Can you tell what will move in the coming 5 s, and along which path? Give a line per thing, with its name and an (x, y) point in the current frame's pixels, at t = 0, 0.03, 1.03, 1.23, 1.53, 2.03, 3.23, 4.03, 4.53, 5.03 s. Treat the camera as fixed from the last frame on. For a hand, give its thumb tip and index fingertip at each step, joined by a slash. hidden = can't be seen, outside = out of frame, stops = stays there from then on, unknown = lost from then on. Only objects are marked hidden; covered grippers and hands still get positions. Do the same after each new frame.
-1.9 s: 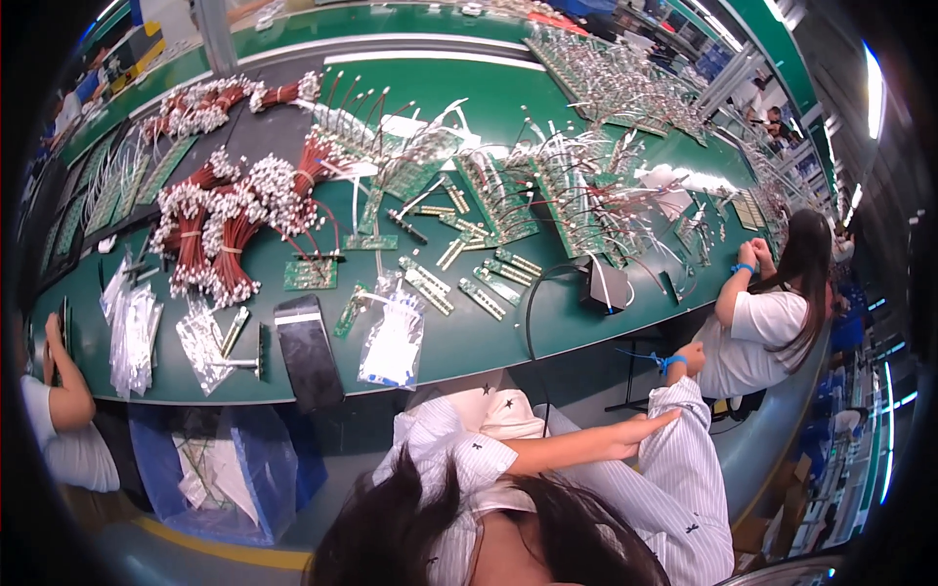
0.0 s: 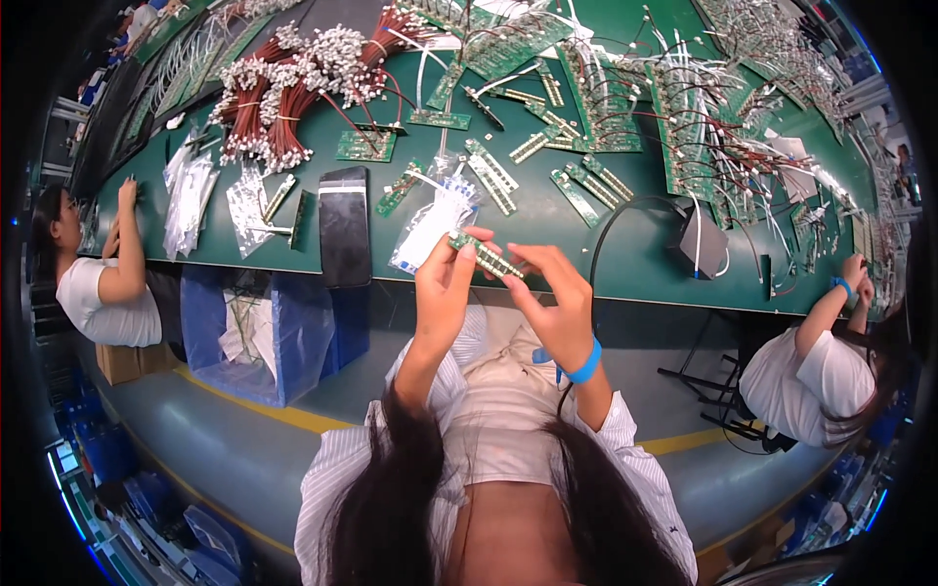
narrow green circuit board with white connectors: (488, 256) (487, 256) (520, 249) (516, 251) (514, 264) (527, 266) (502, 279) (503, 252) (510, 232) (521, 231)
green circuit board with white ribbon cable and red wire: (399, 189) (399, 189) (381, 169) (450, 185) (487, 196) (532, 234) (485, 211) (500, 215) (503, 197) (507, 191)
left hand: (479, 246)/(491, 234) (475, 246)/(489, 235) (392, 186)/(398, 171) (454, 206)/(475, 187) (482, 224)/(506, 199) (546, 274)/(531, 217) (504, 253)/(495, 206) (509, 247)/(511, 219) (526, 235)/(515, 194) (533, 222)/(522, 197)
right hand: (512, 281)/(517, 255) (507, 281)/(513, 256) (536, 266)/(532, 260) (537, 274)/(546, 264) (528, 294)/(540, 283) (543, 280)/(553, 260) (510, 282)/(515, 281) (518, 283)/(517, 282) (522, 267)/(524, 266) (531, 260)/(530, 251)

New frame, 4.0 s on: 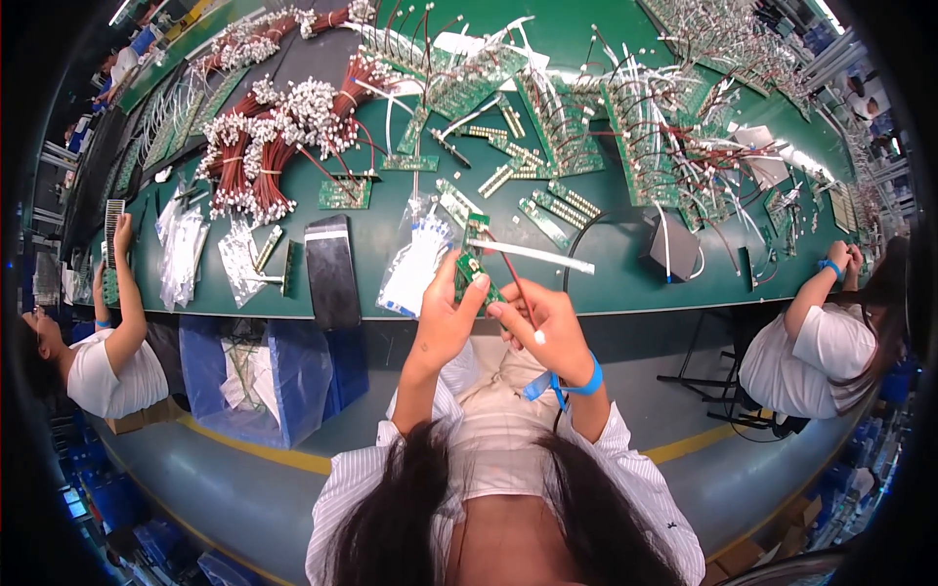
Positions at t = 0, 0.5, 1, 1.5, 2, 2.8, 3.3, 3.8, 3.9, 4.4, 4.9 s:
narrow green circuit board with white connectors: (481, 283) (486, 263) (496, 261) (497, 262) (496, 266) (506, 290) (495, 295) (495, 284) (497, 282) (455, 266) (446, 261)
green circuit board with white ribbon cable and red wire: (472, 249) (472, 232) (474, 227) (474, 228) (469, 234) (484, 244) (495, 255) (503, 278) (503, 276) (529, 333) (488, 384)
left hand: (484, 278)/(483, 252) (497, 265)/(484, 228) (501, 252)/(489, 230) (500, 249)/(491, 232) (497, 258)/(487, 237) (509, 264)/(511, 246) (514, 276)/(517, 262) (522, 292)/(521, 273) (523, 295)/(522, 276) (458, 250)/(483, 229) (411, 251)/(466, 224)
right hand: (495, 310)/(495, 309) (497, 295)/(499, 294) (504, 287)/(503, 279) (505, 285)/(502, 278) (503, 295)/(504, 290) (542, 262)/(538, 238) (550, 294)/(529, 273) (534, 300)/(527, 289) (567, 287)/(545, 286) (566, 277)/(547, 291) (488, 310)/(480, 338)

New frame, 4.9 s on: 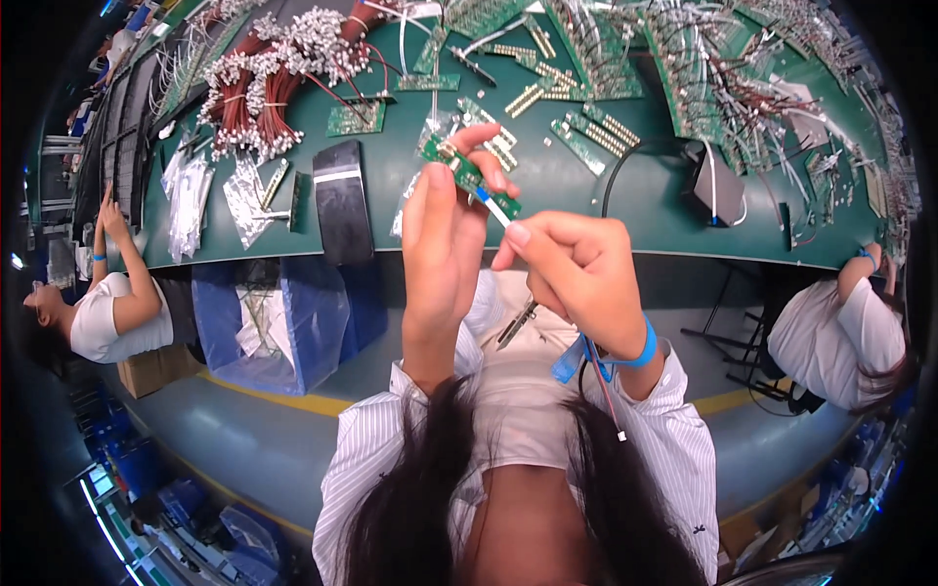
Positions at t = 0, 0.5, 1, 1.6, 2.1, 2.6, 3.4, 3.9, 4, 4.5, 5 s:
narrow green circuit board with white connectors: (469, 176) (466, 210) (478, 216) (494, 222) (496, 217) (498, 218) (500, 218) (496, 214) (496, 215) (501, 217) (508, 216)
green circuit board with white ribbon cable and red wire: (517, 324) (506, 343) (503, 337) (518, 362) hidden hidden (507, 355) (501, 350) stops
left hand: (426, 163)/(492, 135) (427, 175)/(476, 159) (447, 175)/(486, 158) (460, 185)/(482, 170) (461, 184)/(483, 167) (464, 185)/(486, 168) (517, 231)/(503, 164) (526, 224)/(500, 158) (525, 225)/(499, 159) (532, 228)/(504, 159) (541, 225)/(517, 157)
right hand: (519, 233)/(509, 267) (505, 249)/(501, 290) (508, 240)/(497, 275) (531, 245)/(511, 276) unknown

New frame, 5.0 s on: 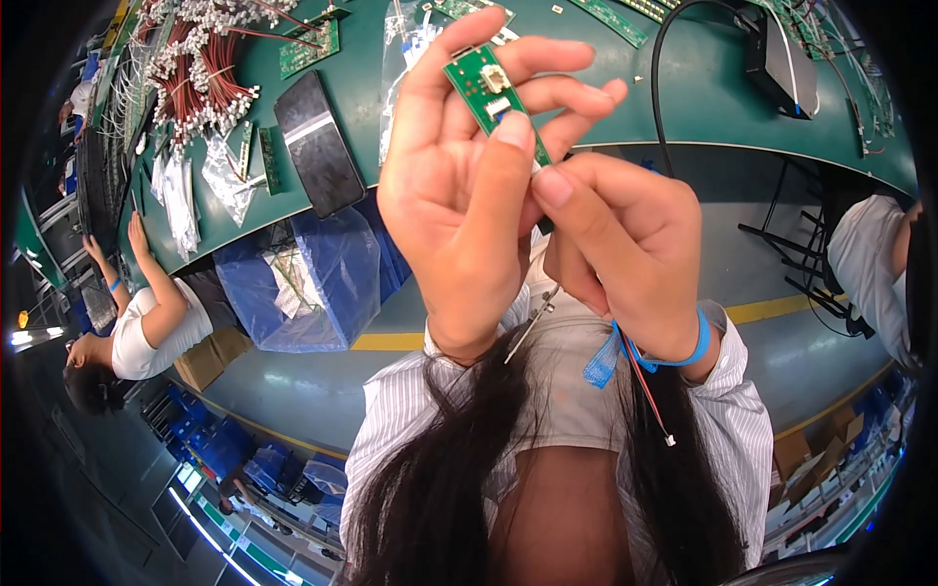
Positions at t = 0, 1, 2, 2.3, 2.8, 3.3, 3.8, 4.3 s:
narrow green circuit board with white connectors: (500, 110) (494, 116) outside outside outside outside outside outside
green circuit board with white ribbon cable and red wire: (532, 322) (525, 310) (503, 70) (476, 62) (639, 126) (648, 92) (665, 92) (680, 93)
left hand: (560, 116)/(495, 16) (514, 120)/(480, 15) outside outside outside outside outside outside
right hand: (551, 183)/(527, 234) (543, 181)/(523, 225) (523, 155)/(494, 119) (499, 168)/(495, 138) outside (641, 21)/outside (664, 63)/outside (670, 43)/outside

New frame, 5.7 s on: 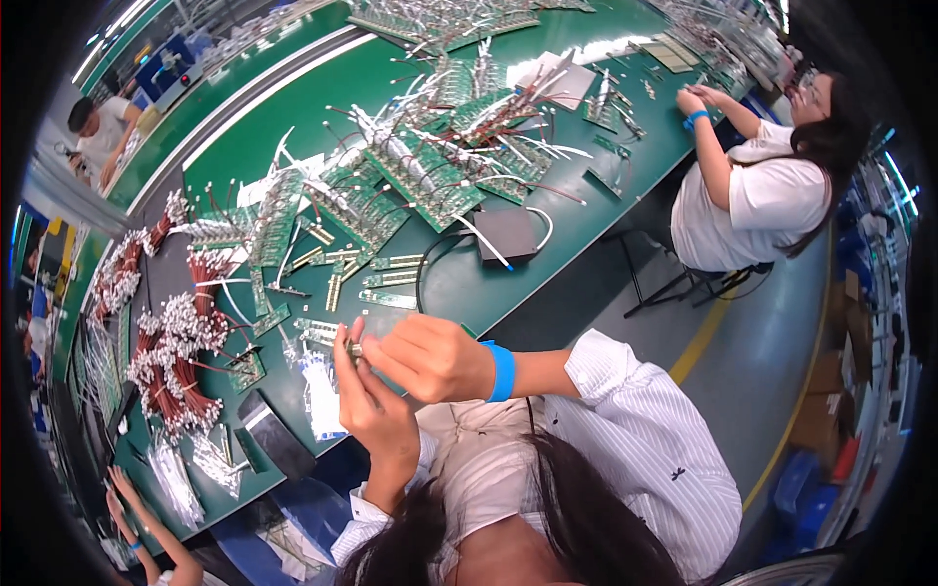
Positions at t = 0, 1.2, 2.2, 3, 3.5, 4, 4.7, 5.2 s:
narrow green circuit board with white connectors: (356, 352) (633, 125) hidden hidden hidden hidden hidden hidden
left hand: (360, 360)/(339, 324) (322, 404)/(321, 383) (650, 336)/(664, 348) (640, 378)/(645, 379) (636, 419)/(643, 421) (635, 419)/(641, 431) (652, 412)/(656, 411) (605, 415)/(613, 418)
right hand: (392, 363)/(371, 343) (654, 146)/(655, 136) (650, 228)/(652, 230) (687, 221)/(666, 218) (738, 273)/(714, 268) (597, 300)/(593, 307) (675, 246)/(676, 266) (575, 306)/(580, 320)

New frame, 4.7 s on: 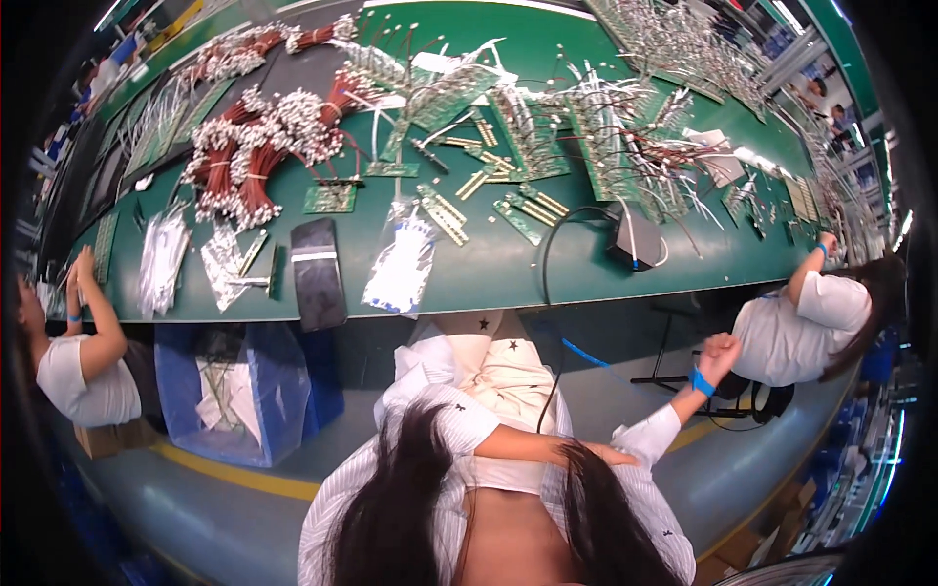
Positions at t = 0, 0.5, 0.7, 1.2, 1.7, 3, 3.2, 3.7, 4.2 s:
wide green circuit board panel with red wires: (330, 198) (330, 198) (330, 198) (330, 198) (339, 189) (358, 279) (356, 269) (362, 248) (405, 248)
left hand: (649, 456)/(644, 460) (614, 435)/(611, 444) (546, 322)/(557, 312) (345, 257)/(343, 247) (353, 201)/(331, 187) (361, 290)/(358, 270) (355, 283)/(350, 267) (357, 263)/(352, 250) (397, 264)/(387, 246)
right hand: (729, 341)/(720, 357) (616, 340)/(612, 354) (590, 337)/(587, 354) (488, 265)/(486, 262) (484, 262)/(483, 262) (374, 283)/(371, 267) (371, 278)/(368, 261) (378, 260)/(373, 241) (413, 259)/(408, 243)

